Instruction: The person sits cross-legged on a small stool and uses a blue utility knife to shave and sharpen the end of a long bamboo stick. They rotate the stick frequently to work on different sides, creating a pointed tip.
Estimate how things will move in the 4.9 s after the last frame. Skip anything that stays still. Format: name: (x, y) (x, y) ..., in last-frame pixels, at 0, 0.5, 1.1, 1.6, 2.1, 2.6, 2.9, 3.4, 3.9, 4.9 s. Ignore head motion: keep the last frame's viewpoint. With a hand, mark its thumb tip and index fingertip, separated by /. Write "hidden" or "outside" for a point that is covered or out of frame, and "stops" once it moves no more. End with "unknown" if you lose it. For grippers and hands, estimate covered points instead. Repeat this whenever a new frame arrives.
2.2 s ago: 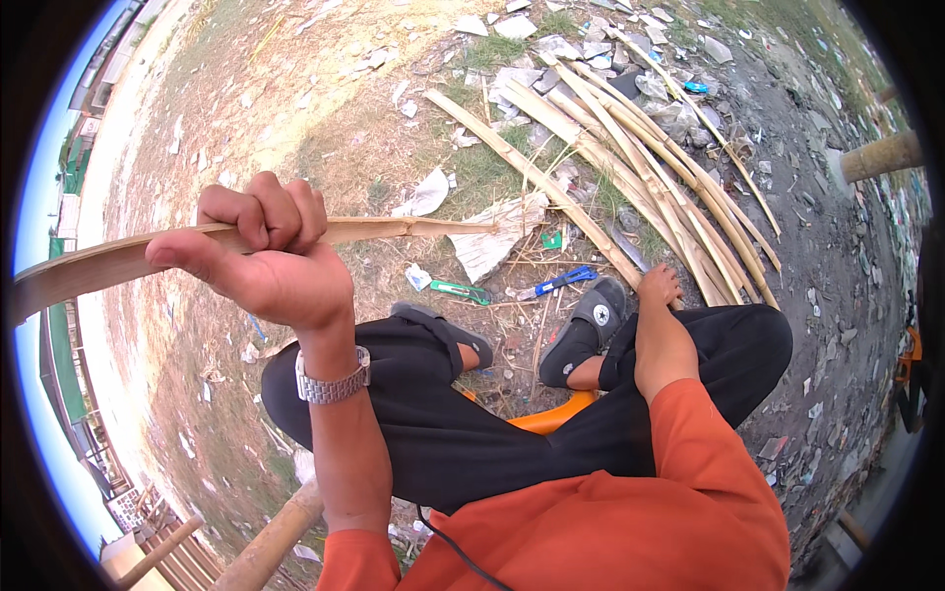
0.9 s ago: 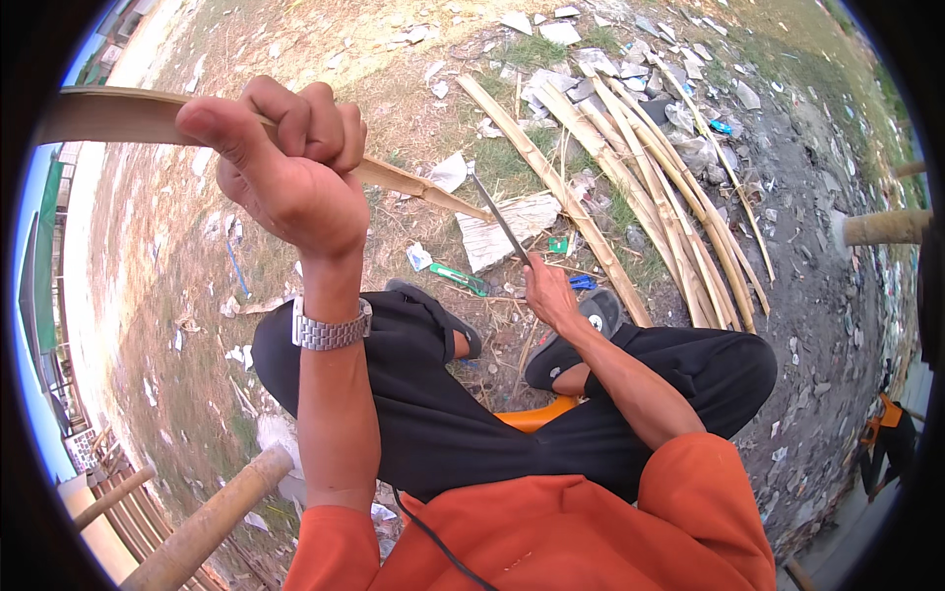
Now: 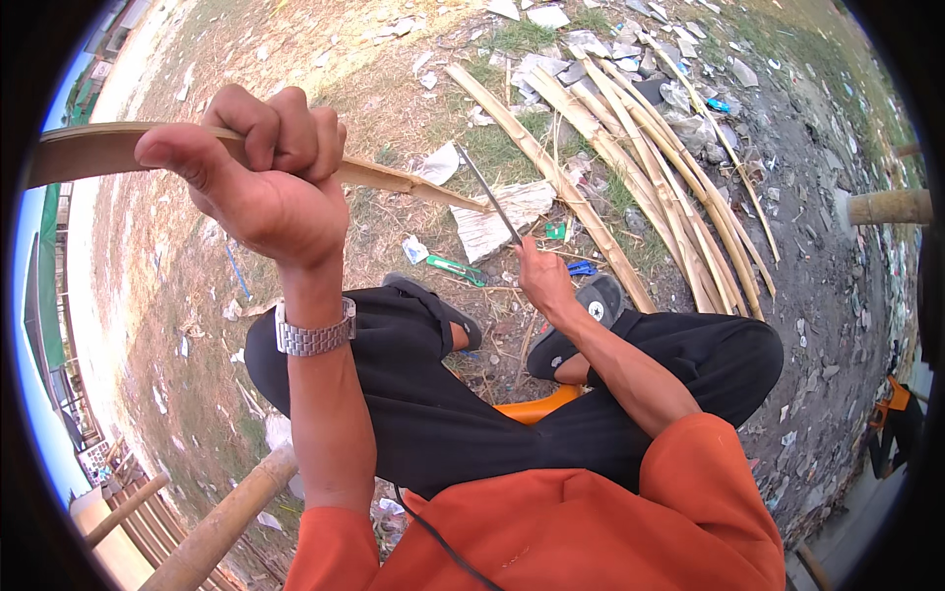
long bamboo stick with tapered tip: (351, 171) (351, 171) (353, 185) (368, 187) (340, 187) (336, 186) (341, 185) (228, 148) (233, 138) (254, 138)
machete with wooden handle: (496, 207) (511, 225) (492, 199) (505, 249) (507, 241) (506, 218) (510, 239) (501, 217) (506, 239) (513, 233)
left hand: (135, 166)/(249, 161) (136, 162)/(245, 160) (147, 139)/(243, 173) (172, 118)/(260, 170) (137, 193)/(243, 148) (188, 127)/(216, 141) (200, 120)/(227, 134) (221, 109)/(243, 123) (240, 93)/(256, 106) (293, 108)/(302, 182)
right hand: (524, 249)/(528, 246) (526, 263)/(531, 266) (512, 264)/(511, 259) (520, 287)/(525, 284) (530, 284)/(532, 278) (516, 264)/(523, 267) (523, 271)/(530, 268) (518, 267)/(524, 266) (520, 276)/(530, 271) (529, 264)/(537, 263)

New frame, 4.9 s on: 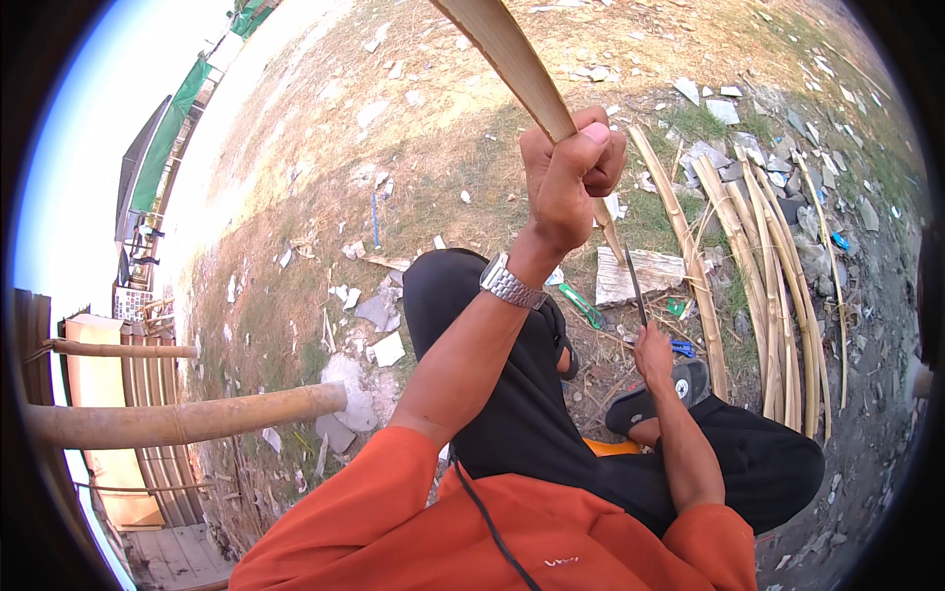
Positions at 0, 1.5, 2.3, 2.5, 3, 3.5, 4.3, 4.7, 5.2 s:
long bamboo stick with tapered tip: (558, 126) (574, 187) (518, 128) (518, 124) (519, 121) (517, 104) (531, 114) (527, 116) (537, 118)
machete with wooden handle: (638, 295) (649, 255) (629, 292) (641, 263) (624, 275) (631, 285) (647, 259) (653, 254) (628, 296)
left hand: (600, 125)/(572, 172) (510, 99)/(537, 152) (535, 95)/(561, 161) (535, 93)/(560, 155) (540, 91)/(563, 149) (539, 101)/(553, 145) (562, 97)/(567, 147) (555, 99)/(563, 151) (566, 102)/(566, 143)
right hand: (641, 326)/(647, 329) (638, 309)/(641, 310) (629, 329)/(635, 329) (628, 318)/(632, 317) (622, 321)/(628, 322) (632, 328)/(635, 333) (632, 309)/(636, 314) (635, 310)/(638, 313) (625, 334)/(634, 333)

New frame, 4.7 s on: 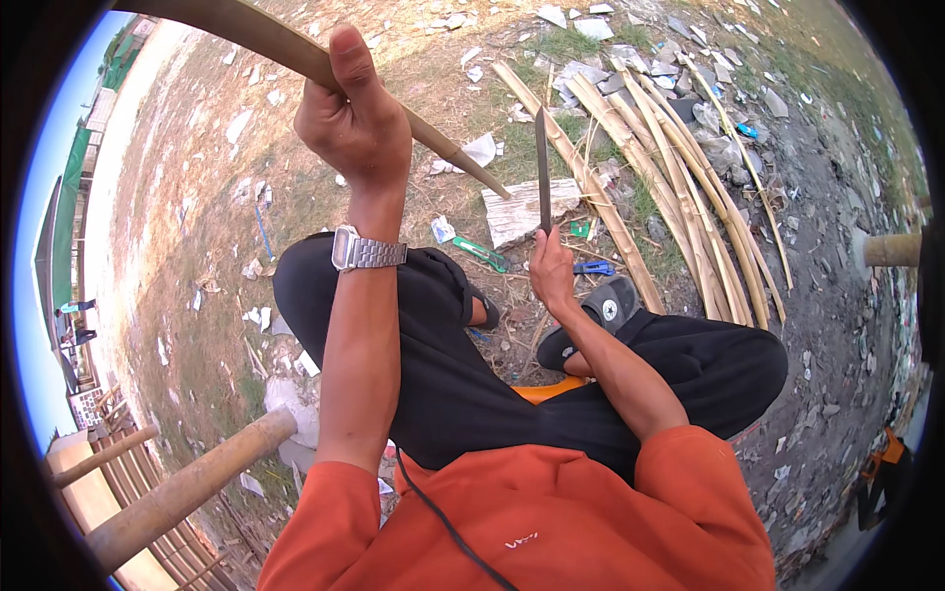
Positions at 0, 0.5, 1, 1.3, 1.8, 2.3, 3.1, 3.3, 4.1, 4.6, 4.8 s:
long bamboo stick with tapered tip: (325, 69) (341, 68) (309, 78) (313, 73) (315, 62) (320, 61) (341, 108) (353, 132) (419, 73) (438, 87) (452, 102)
machete with wooden handle: (543, 180) (529, 229) (537, 232) (571, 203) (599, 208) stops
blue utility knife: (591, 267) (591, 267) (591, 267) (591, 267) (552, 275) (562, 251) (505, 236) (507, 241) (638, 377) (643, 365) (625, 295)
left hand: (345, 39)/(381, 93) (365, 39)/(385, 83) (333, 55)/(335, 51) (330, 67)/(352, 38) (332, 47)/(352, 41) (363, 43)/(358, 46) (381, 76)/(382, 84) (395, 90)/(395, 99) (475, 44)/(469, 69) (498, 60)/(492, 68) (509, 68)/(496, 88)
right hand: (538, 241)/(543, 243) (537, 268)/(547, 265) (552, 265)/(557, 270) (585, 239)/(590, 245) (576, 271)/(573, 264) (582, 262)/(584, 249) (498, 272)/(513, 228) (498, 273)/(514, 247) (539, 230)/(546, 217) (539, 254)/(554, 247) (545, 256)/(556, 250)

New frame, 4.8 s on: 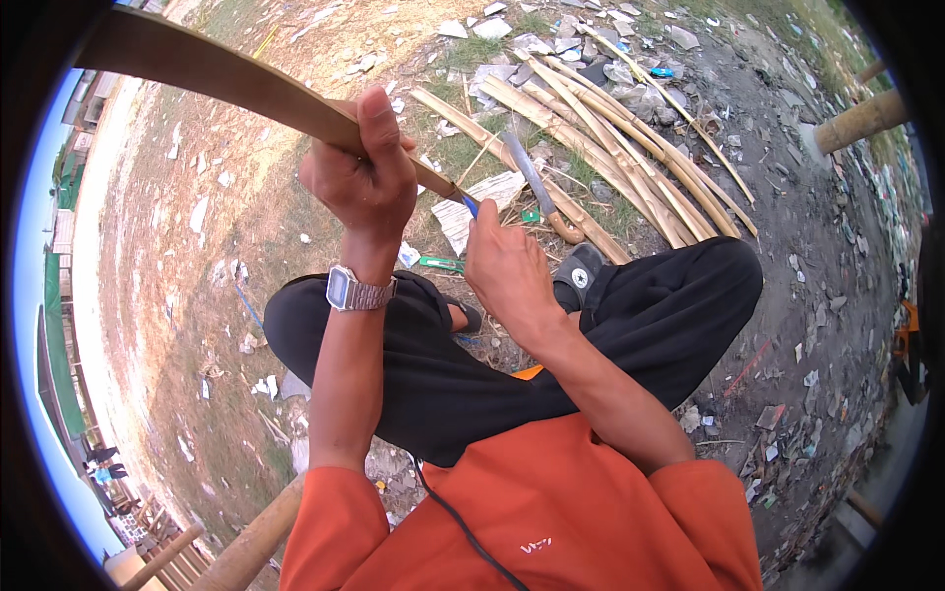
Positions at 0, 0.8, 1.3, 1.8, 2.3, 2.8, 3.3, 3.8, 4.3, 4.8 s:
long bamboo stick with tapered tip: (349, 134) (361, 137) (397, 151) (369, 153) (385, 159) (385, 159) (374, 163) (379, 162) (382, 157) (346, 169)
blue utility knife: (472, 207) (484, 194) (549, 211) (466, 187) (499, 172) (502, 185) (500, 178) (524, 176) (530, 181) (468, 162)
left hand: (378, 95)/(379, 113) (318, 99)/(334, 106) (351, 118)/(367, 137) (317, 118)/(342, 140) (322, 129)/(354, 151) (308, 129)/(348, 156) (294, 134)/(340, 159) (302, 128)/(334, 147) (318, 128)/(351, 151) (276, 142)/(313, 151)
right hand: (486, 239)/(493, 230) (479, 228)/(490, 229) (527, 272)/(534, 271) (465, 230)/(479, 245) (494, 234)/(504, 250) (486, 237)/(495, 253) (472, 228)/(477, 245) (476, 228)/(487, 239) (494, 231)/(504, 240) (462, 210)/(467, 238)

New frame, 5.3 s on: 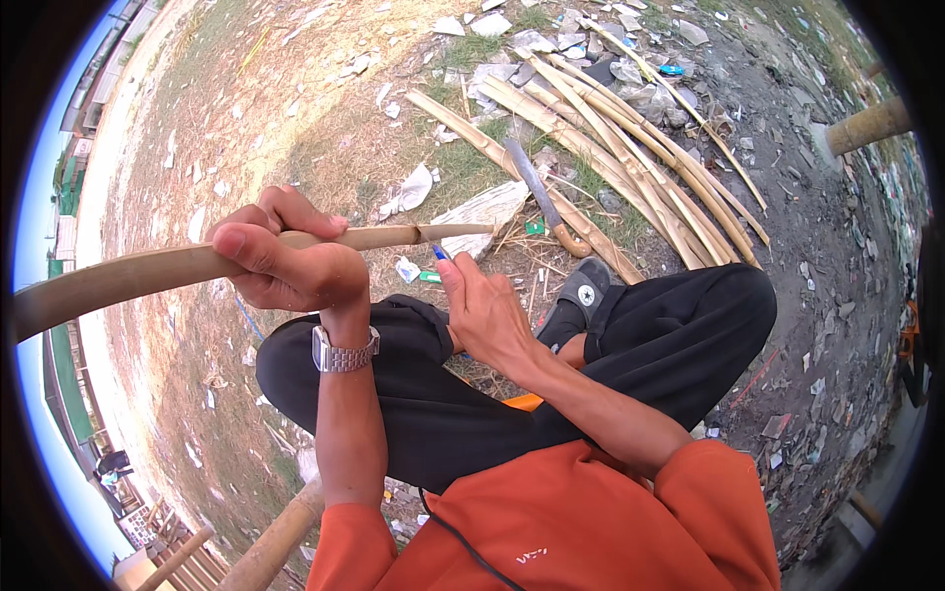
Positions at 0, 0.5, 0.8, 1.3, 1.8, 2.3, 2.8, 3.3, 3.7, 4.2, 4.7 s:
long bamboo stick with tapered tip: (317, 241) (332, 236) (328, 244) (327, 243) (320, 238) (318, 233) (252, 244) (242, 242) (253, 236) (237, 241) (242, 213)
blue utility knife: (440, 254) (489, 261) (452, 252) (480, 250) (474, 250) (473, 243) (476, 248) (475, 252) (483, 249) (481, 246) (484, 233)
left hand: (212, 234)/(270, 225) (238, 235)/(296, 224) (231, 248)/(291, 225) (236, 262)/(301, 212) (233, 257)/(305, 207) (231, 248)/(305, 206) (261, 240)/(322, 203) (243, 245)/(308, 210) (257, 238)/(319, 211) (242, 241)/(309, 209) (245, 204)/(311, 191)
right hand: (446, 266)/(460, 283) (492, 266)/(500, 280) (457, 261)/(466, 289) (483, 248)/(489, 273) (476, 252)/(486, 274) (478, 251)/(486, 276) (486, 256)/(490, 275) (480, 257)/(491, 279) (492, 255)/(496, 277) (483, 249)/(489, 272) (490, 241)/(496, 262)

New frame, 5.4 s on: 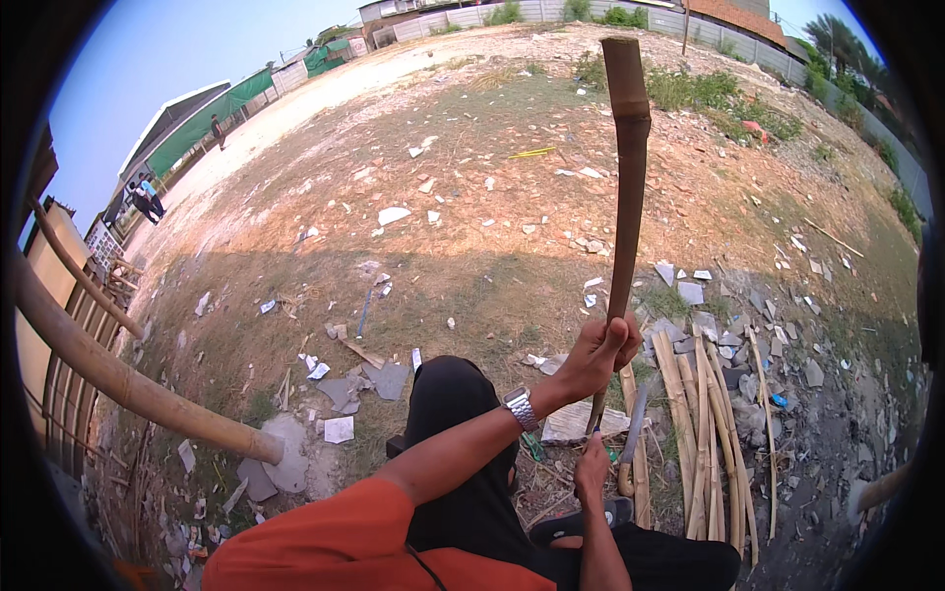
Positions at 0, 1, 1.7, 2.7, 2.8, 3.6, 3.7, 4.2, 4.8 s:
long bamboo stick with tapered tip: (619, 295) (560, 314) (572, 325) (529, 295) (535, 294) (554, 305) (554, 308) (547, 305) (528, 299)
blue utility knife: (595, 433) (588, 436) (586, 441) (575, 428) (577, 431) (610, 414) (603, 408) (579, 420) (573, 418)
left hand: (618, 323)/(620, 353) (562, 324)/(574, 356) (571, 333)/(583, 364) (536, 304)/(550, 336) (544, 303)/(557, 336) (556, 319)/(564, 352) (559, 324)/(565, 355) (553, 320)/(562, 352) (530, 310)/(548, 341)
right hand: (598, 435)/(585, 455) (589, 436)/(580, 448) (589, 442)/(584, 457) (577, 426)/(571, 441) (580, 426)/(575, 440) (610, 420)/(608, 438) (603, 415)/(592, 438) (581, 426)/(569, 447) (576, 425)/(563, 440)

